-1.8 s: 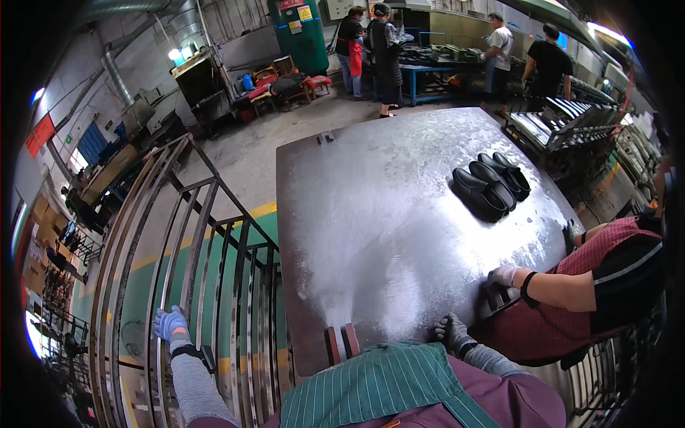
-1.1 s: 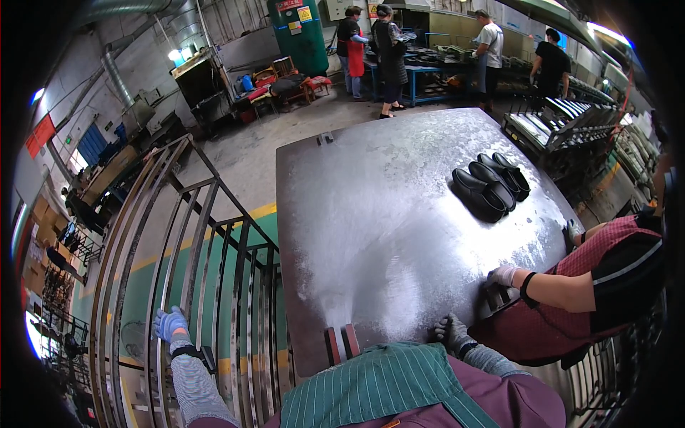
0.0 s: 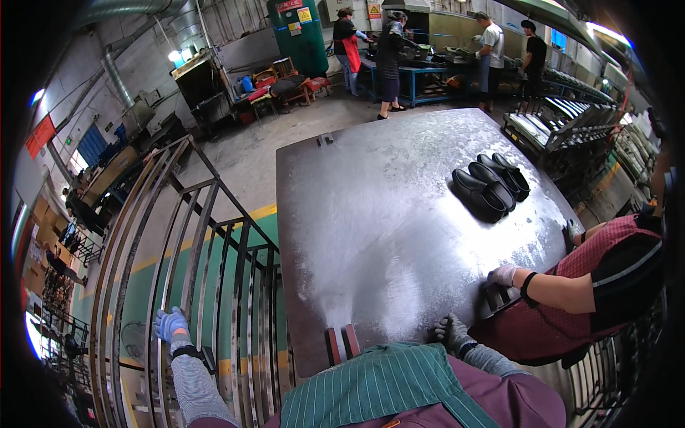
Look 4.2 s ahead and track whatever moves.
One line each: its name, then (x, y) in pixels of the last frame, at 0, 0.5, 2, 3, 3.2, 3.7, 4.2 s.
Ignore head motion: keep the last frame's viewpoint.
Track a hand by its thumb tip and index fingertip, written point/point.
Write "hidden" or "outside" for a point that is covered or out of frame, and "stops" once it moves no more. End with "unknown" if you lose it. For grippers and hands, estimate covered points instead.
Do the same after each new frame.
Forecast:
black leather loafer: hidden hidden hidden (373, 178) (366, 188) (334, 287) (333, 321)
left hand: (173, 308)/(157, 312) (173, 309)/(157, 312) (348, 396)/(343, 395) (373, 188)/(378, 196) (363, 209)/(368, 217) (322, 320)/(330, 320) (341, 363)/(350, 367)
right hand: (446, 315)/(446, 322) (446, 315)/(447, 322) (475, 374)/(472, 380) (466, 393)/(461, 396) (464, 407)/(460, 411) (459, 378)/(454, 381) (420, 349)/(417, 348)

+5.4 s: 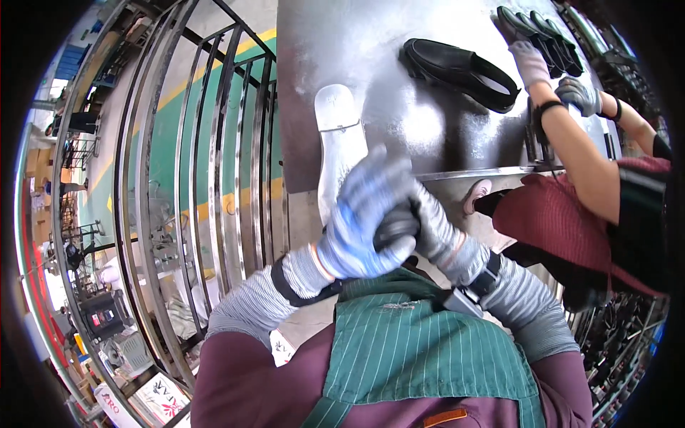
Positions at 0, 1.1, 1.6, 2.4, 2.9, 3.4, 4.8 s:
black leather loafer: (394, 223) (448, 66) (448, 66) (168, 107) (103, 367) hidden hidden
black leather loafer: (460, 73) (480, 120) (487, 125) (255, 79) (80, 330) hidden hidden
silver metal shoe last: (340, 144) (404, 27) (514, 8) stops
left hand: (416, 242)/(410, 174) (387, 41)/(384, 32) (485, 113)/(469, 112) (211, 175)/(202, 123) (81, 358)/(83, 354) unknown
right hand: (405, 178)/(380, 178) (462, 180)/(458, 173) (477, 178)/(502, 167) (477, 131)/(469, 114) (450, 117)/(440, 102) (461, 153)/(457, 140) (468, 138)/(463, 137)

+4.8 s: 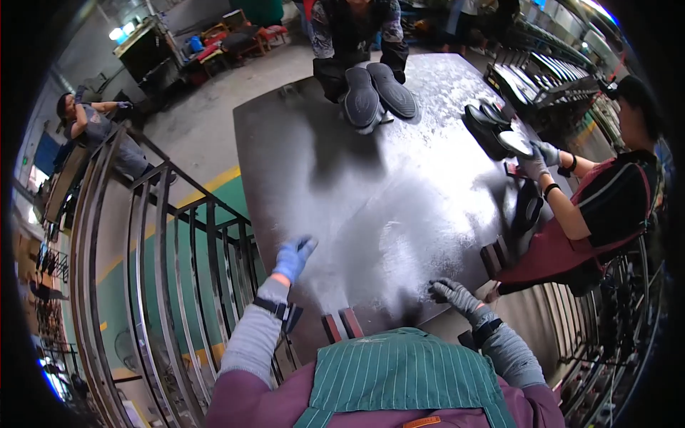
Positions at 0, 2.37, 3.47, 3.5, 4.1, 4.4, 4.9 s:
black leather loafer: (362, 98) (343, 343) (438, 374) (447, 366) (452, 246) stops
black leather loafer: (393, 91) (393, 91) (393, 91) (393, 91) (408, 236) (421, 278) (415, 284)
silver metal shoe last: hidden hidden (394, 423) (392, 418) (339, 284) (383, 196) (434, 133)
left hand: (315, 244)/(309, 239) (314, 290)/(326, 280) (391, 396)/(371, 379) (369, 391)/(343, 377) (319, 296)/(306, 274) (372, 202)/(363, 188) (377, 262)/(383, 254)
right hand: (436, 287)/(431, 283) (314, 302)/(310, 291) (445, 374)/(444, 370) (459, 372)/(460, 366) (422, 263)/(419, 251) (442, 317)/(440, 298) (468, 282)/(464, 274)

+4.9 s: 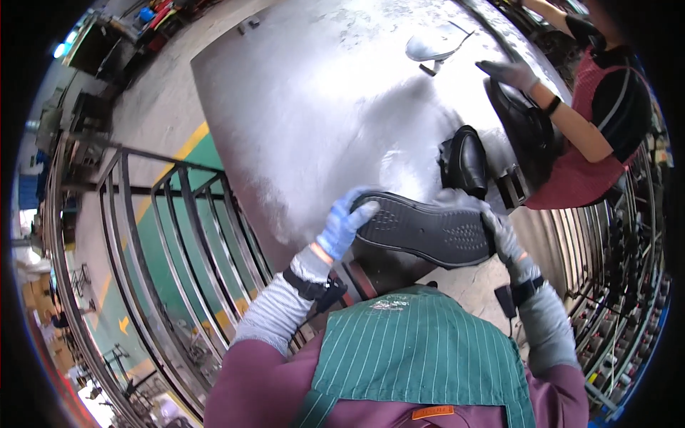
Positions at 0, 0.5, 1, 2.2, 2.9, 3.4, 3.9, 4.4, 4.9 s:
black leather loafer: (467, 163) (467, 163) (467, 163) (467, 163) (467, 163) (467, 163) (472, 184) (413, 218) outside
black leather loafer: (425, 229) (333, 291) (346, 302) (364, 331) (419, 254) (424, 193) (431, 196) (371, 231) outside
silver metal shoe last: hidden hidden hidden hidden (356, 337) (338, 207) (459, 62) hidden hidden
left hand: (379, 211)/(385, 198) (281, 216)/(283, 211) (315, 232)/(316, 226) (341, 293)/(341, 270) (363, 335)/(337, 320) (318, 236)/(307, 209) (437, 164)/(437, 164) (396, 265)/(386, 240) outside
right hand: (485, 222)/(479, 212) (370, 335)/(356, 318) (335, 265)/(340, 233) (329, 287)/(321, 272) (443, 294)/(453, 287) (435, 261)/(442, 254) (470, 234)/(490, 214) (462, 218)/(455, 202) (419, 218)/(405, 202)

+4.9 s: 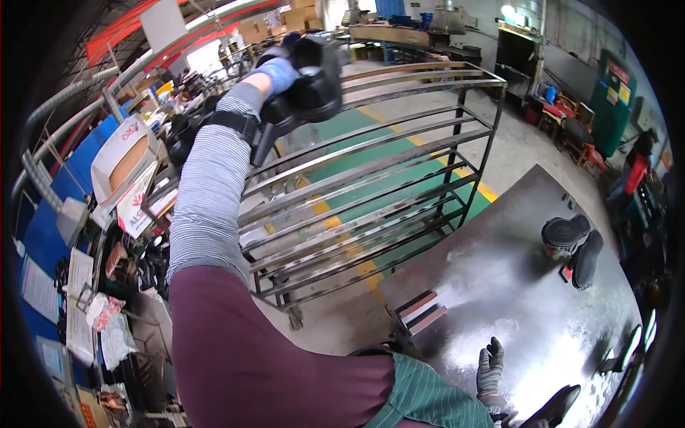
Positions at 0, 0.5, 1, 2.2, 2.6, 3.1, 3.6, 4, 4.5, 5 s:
black leather loafer: (564, 232) (564, 232) (568, 239) (428, 308) (424, 315) (398, 345) (439, 397) (513, 372) stops
black leather loafer: (585, 260) (585, 260) (589, 266) (525, 321) (522, 322) (522, 322) (522, 322) (523, 323) (493, 345) (489, 329)
silver metal shoe last: hidden hidden hidden hidden hidden (452, 303) (420, 318) (464, 292) (551, 306) (592, 320)
left hand: (295, 77)/(291, 76) (479, 177)/(490, 169) (562, 241)/(555, 250) (391, 330)/(393, 324) (468, 276)/(473, 285) (435, 337)/(448, 332) (387, 329)/(390, 299) (438, 300)/(445, 280) (542, 300)/(550, 292) (491, 283)/(494, 288)
right hand: (483, 354)/(495, 340) (488, 360)/(498, 357) (584, 292)/(580, 305) (477, 347)/(470, 344) (455, 280)/(460, 276) (427, 329)/(436, 319) (433, 403)/(436, 413) (512, 341)/(519, 345) (468, 377)/(478, 376) (493, 364)/(487, 368)

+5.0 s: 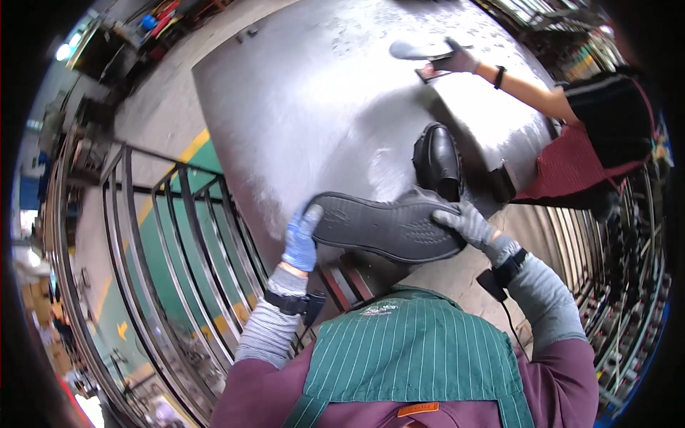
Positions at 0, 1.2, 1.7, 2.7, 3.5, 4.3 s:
black leather loafer: (439, 163) (439, 163) (439, 163) (439, 163) (462, 186) (244, 420)
black leather loafer: (387, 227) (339, 301) (362, 343) (413, 189) (422, 188) outside
silver metal shoe last: hidden hidden (321, 278) (321, 267) (450, 60) (450, 60)
left hand: (319, 207)/(326, 196) (296, 240)/(314, 231) (319, 297)/(330, 273) (331, 295)/(309, 276) (431, 175)/(429, 181) outside
right hand: (434, 217)/(432, 214) (303, 247)/(296, 236) (321, 302)/(315, 283) (419, 239)/(428, 227) (463, 231)/(480, 214) (405, 216)/(386, 201)

